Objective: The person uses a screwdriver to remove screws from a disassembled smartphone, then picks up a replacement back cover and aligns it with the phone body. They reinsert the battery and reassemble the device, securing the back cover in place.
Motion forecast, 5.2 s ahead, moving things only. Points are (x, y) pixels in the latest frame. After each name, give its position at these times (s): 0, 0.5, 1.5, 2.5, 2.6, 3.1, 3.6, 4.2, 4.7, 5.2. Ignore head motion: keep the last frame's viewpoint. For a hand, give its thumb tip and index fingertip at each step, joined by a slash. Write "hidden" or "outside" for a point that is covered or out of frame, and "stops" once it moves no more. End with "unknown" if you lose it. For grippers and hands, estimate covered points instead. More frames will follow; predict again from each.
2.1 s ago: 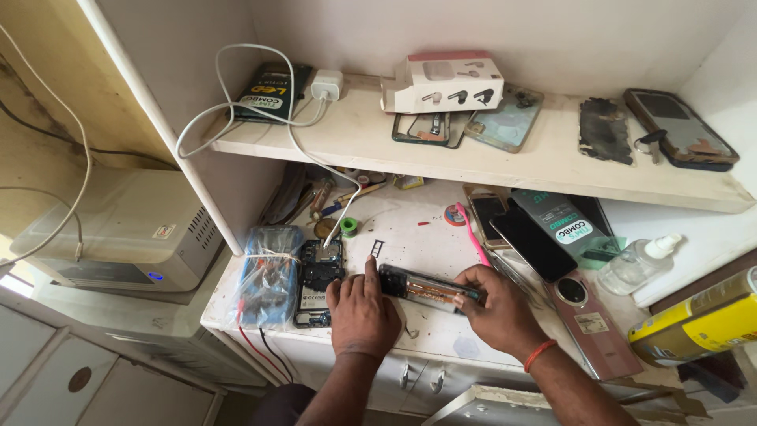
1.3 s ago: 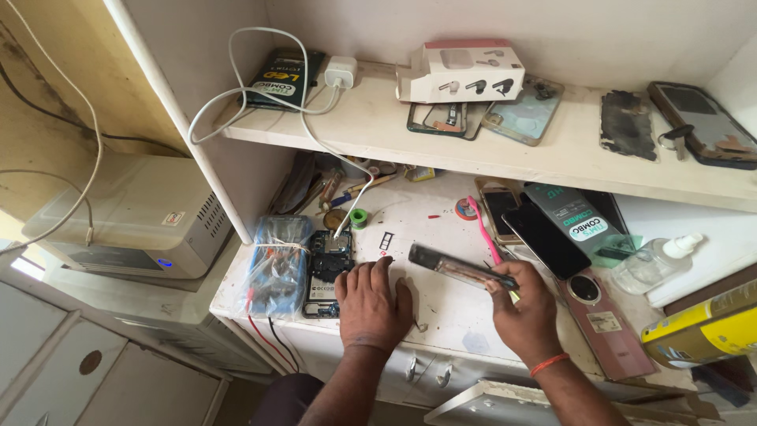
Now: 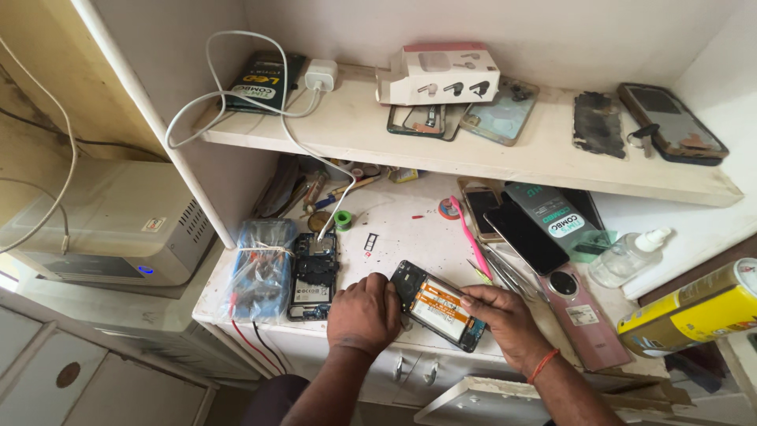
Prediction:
opened black smartphone with orange flex cables: (438, 306) (444, 313) (432, 299) (434, 277) (434, 278) (430, 286) (440, 285) (446, 284) (458, 277) (462, 293)
left hand: (390, 287)/(381, 291) (412, 270)/(414, 284) (392, 264)/(394, 268) (414, 279)/(406, 279) (415, 282)/(405, 279) (409, 283)/(401, 270) (425, 296)/(411, 259) (436, 303)/(426, 308) (434, 314)/(432, 313) (433, 324)/(431, 319)
right hand: (466, 302)/(456, 296) (467, 302)/(458, 295) (475, 290)/(463, 299) (463, 301)/(473, 263) (463, 304)/(471, 265) (460, 311)/(468, 297) (458, 294)/(452, 297) (459, 290)/(456, 299) (469, 281)/(459, 296) (488, 273)/(476, 283)

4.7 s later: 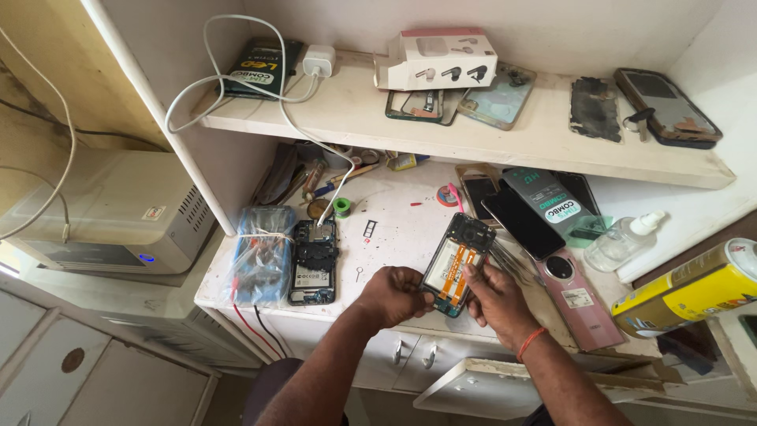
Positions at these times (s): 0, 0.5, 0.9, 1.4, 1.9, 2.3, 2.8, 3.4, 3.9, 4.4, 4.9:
opened black smartphone with orange flex cables: (457, 264) (460, 279) (446, 297) (445, 305) (442, 309) (443, 312) (440, 296) (420, 261) (415, 262) (389, 278) (399, 282)
left hand: (433, 300)/(431, 299) (431, 309)/(430, 305) (435, 295)/(428, 302) (435, 292)/(430, 301) (433, 286)/(423, 306) (433, 275)/(434, 284) (428, 276)/(420, 286) (412, 269)/(400, 259) (404, 254)/(392, 250) (386, 256)/(390, 254) (395, 254)/(399, 262)
right hand: (467, 268)/(457, 282) (485, 259)/(474, 270) (466, 269)/(459, 286) (460, 286)/(459, 292) (441, 278)/(449, 294) (447, 278)/(453, 296) (451, 288)/(445, 289) (452, 285)/(452, 289) (442, 297)/(441, 284) (413, 328)/(432, 282) (434, 295)/(432, 297)

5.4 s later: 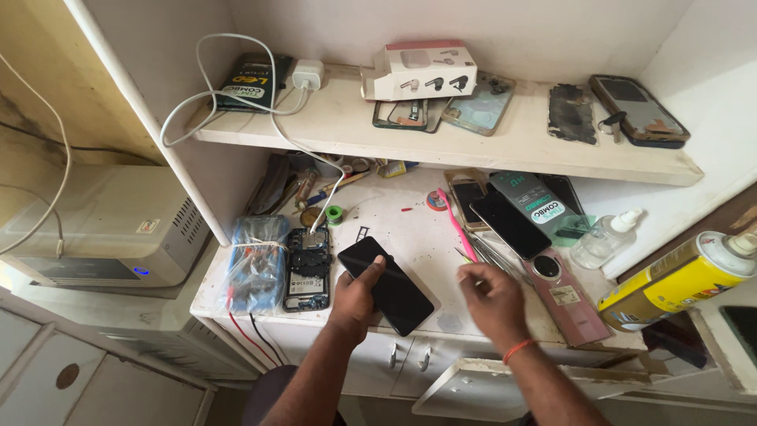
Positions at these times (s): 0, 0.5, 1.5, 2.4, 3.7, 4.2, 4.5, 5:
opened black smartphone with orange flex cables: (387, 285) (388, 303) (397, 304) stops
bunch of tools with pink toothbrush, tweezers and screwdriver: (483, 248) (485, 247) (477, 251) (466, 233) (548, 232) (552, 242) stops
left hand: (380, 260)/(383, 265) (388, 275)/(387, 282) (397, 277)/(393, 284) (400, 276)/(395, 285) (397, 279)/(388, 288) stops
right hand: (458, 277)/(458, 274) (481, 269)/(498, 261) (490, 271)/(498, 257) (467, 244)/(483, 239) (544, 234)/(558, 232) (509, 317)/(510, 301) (513, 321)/(513, 298) (534, 316)/(541, 300)

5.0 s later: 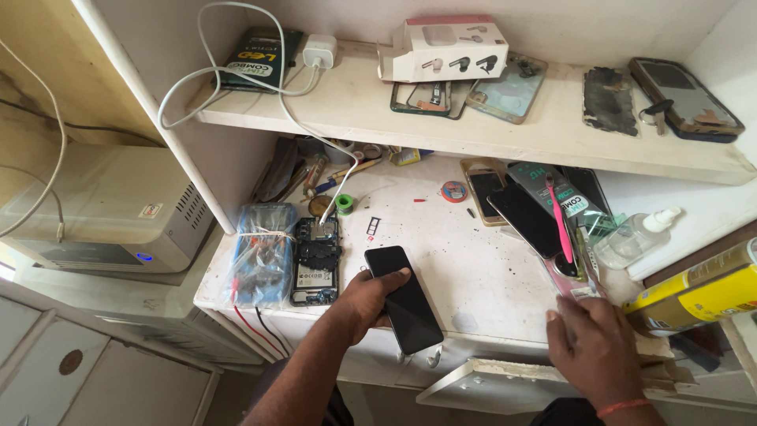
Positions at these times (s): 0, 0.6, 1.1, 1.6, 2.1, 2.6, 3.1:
right hand: (550, 316)/(557, 299) (568, 239)/(545, 256) (529, 263)/(510, 284) (557, 222)/(537, 243) (509, 252)/(491, 286) (540, 210)/(514, 238) (509, 238)/(488, 274)

